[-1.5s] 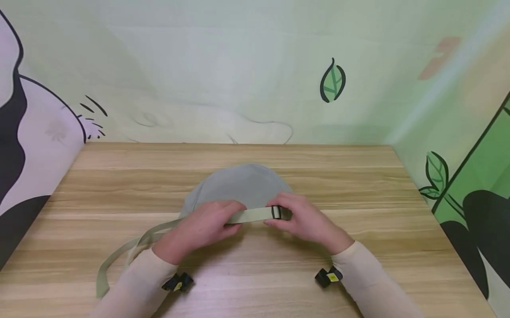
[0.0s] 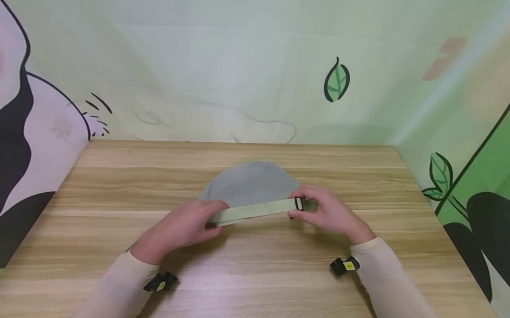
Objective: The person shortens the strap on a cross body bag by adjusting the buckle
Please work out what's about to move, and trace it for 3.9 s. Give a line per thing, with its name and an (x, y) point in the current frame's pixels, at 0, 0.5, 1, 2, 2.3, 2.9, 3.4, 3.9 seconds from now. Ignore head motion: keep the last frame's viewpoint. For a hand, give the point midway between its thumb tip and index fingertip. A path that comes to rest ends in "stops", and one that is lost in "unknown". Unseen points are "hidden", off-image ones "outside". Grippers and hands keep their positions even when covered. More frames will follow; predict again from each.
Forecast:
left hand: (225, 215) (222, 215) (215, 217) (203, 223) (207, 227) (202, 230) (200, 225) (192, 212)
right hand: (283, 206) (292, 201) (305, 198) (326, 191) (319, 196) (329, 190) (342, 187) (346, 188)

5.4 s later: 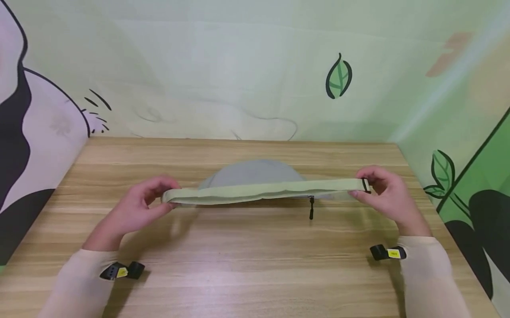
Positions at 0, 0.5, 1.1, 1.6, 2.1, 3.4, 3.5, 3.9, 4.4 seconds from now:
gray cross body bag with green strap: (255, 183) (260, 183) (261, 183) (264, 181) (267, 181) (263, 175) (263, 175) (258, 171) (256, 172)
left hand: (182, 194) (196, 203) (183, 191) (180, 190) (184, 199) (182, 197) (182, 197) (187, 197) (189, 204)
right hand: (343, 184) (339, 186) (347, 183) (340, 186) (341, 185) (333, 184) (333, 185) (326, 193) (322, 202)

